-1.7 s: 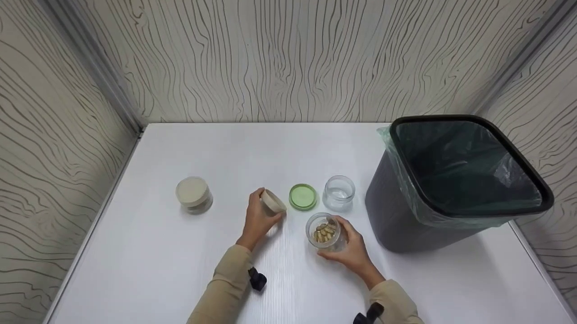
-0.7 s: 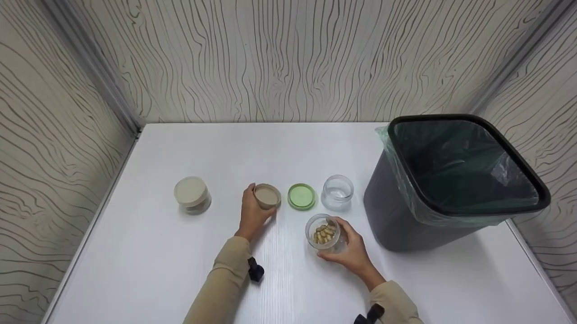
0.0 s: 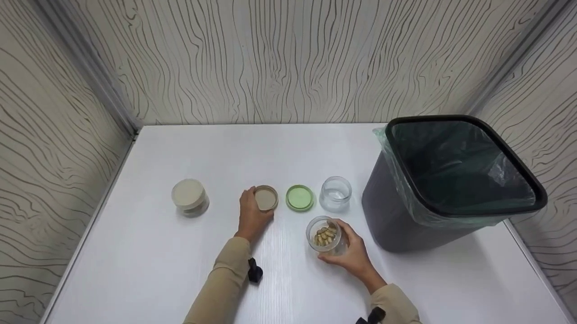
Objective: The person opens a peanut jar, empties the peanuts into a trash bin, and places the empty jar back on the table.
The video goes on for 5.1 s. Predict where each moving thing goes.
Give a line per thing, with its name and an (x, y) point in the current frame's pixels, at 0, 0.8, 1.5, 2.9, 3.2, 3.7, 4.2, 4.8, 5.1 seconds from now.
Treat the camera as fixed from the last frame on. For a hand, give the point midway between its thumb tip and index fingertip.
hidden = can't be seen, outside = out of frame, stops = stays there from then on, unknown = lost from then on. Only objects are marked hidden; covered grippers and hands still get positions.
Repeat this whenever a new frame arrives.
clear peanut jar: (325, 235) (327, 235) (332, 232) (354, 229) (361, 227) (376, 229) (398, 223) (421, 220) (433, 213)
left hand: (271, 207) (274, 208) (285, 205) (314, 203) (322, 204) (340, 208) (356, 210) (379, 212) (393, 210)
right hand: (332, 245) (335, 244) (338, 242) (359, 239) (367, 236) (382, 240) (403, 234) (423, 232) (433, 224)

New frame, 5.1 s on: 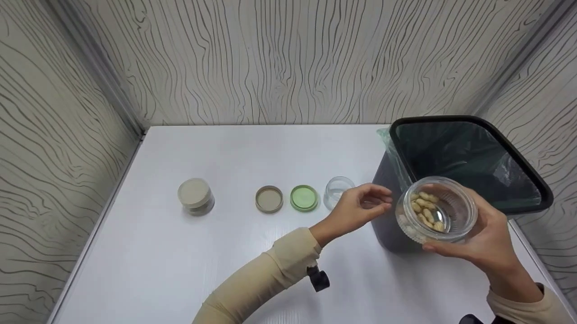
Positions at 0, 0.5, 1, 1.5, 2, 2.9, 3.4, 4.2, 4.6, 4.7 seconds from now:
clear peanut jar: (437, 212) (461, 197) (467, 192) (482, 185) (488, 169) (474, 165) (475, 160) (473, 159) stops
left hand: (397, 209) (420, 198) (425, 199) (417, 195) stops
right hand: (437, 222) (460, 211) (465, 206) (480, 199) (487, 182) (487, 171) (489, 171) (490, 165) stops

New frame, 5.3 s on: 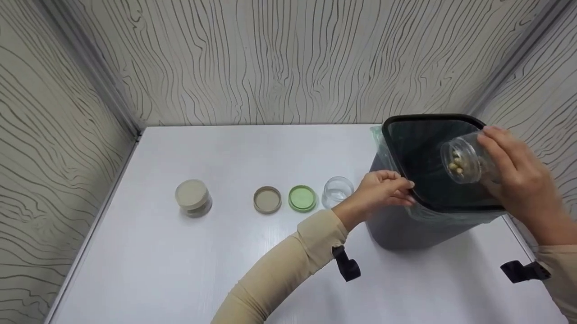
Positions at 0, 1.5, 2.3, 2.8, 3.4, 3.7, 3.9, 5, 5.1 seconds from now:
clear peanut jar: (470, 158) (467, 156) (471, 153) (466, 158) (467, 156) (464, 158) (465, 158) (460, 168) (462, 164)
right hand: (487, 164) (485, 164) (486, 155) (483, 157) (485, 160) (478, 162) (479, 165) stops

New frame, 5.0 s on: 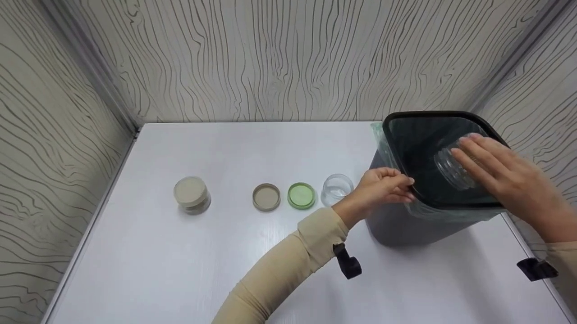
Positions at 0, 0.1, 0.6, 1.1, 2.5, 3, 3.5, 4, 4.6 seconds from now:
clear peanut jar: (461, 165) (463, 161) (460, 162) (460, 163) (468, 161) (467, 160) (466, 162) (466, 164) (473, 164)
left hand: (416, 189) (416, 189) (417, 189) (416, 189) (414, 190) (412, 195) (406, 200) (382, 208) (353, 210)

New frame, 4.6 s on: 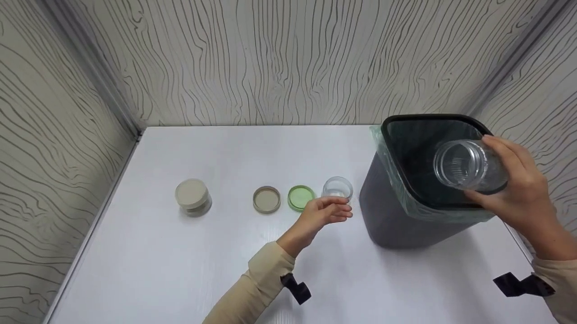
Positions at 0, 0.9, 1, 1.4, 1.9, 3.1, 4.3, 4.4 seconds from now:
clear peanut jar: (469, 166) (469, 166) (468, 167) (466, 170) (455, 175) (405, 189) (363, 214) (359, 216)
left hand: (352, 212) (315, 224) (314, 225) (308, 227) (302, 227) (279, 223) (262, 222) (261, 222)
right hand: (477, 170) (472, 180) (471, 181) (467, 182) (456, 187) (407, 199) (366, 224) (364, 225)

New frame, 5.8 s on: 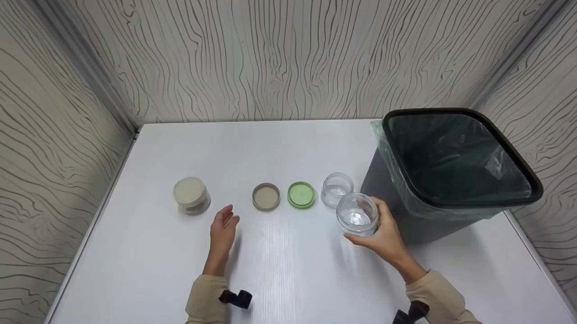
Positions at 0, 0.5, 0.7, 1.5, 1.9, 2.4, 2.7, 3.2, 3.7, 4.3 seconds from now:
clear peanut jar: (357, 215) (354, 218) (352, 219) (350, 221) (349, 221) stops
right hand: (362, 224) (359, 226) (359, 228) (356, 230) (355, 230) (353, 231) (354, 232) (352, 232) (355, 226) (353, 223)

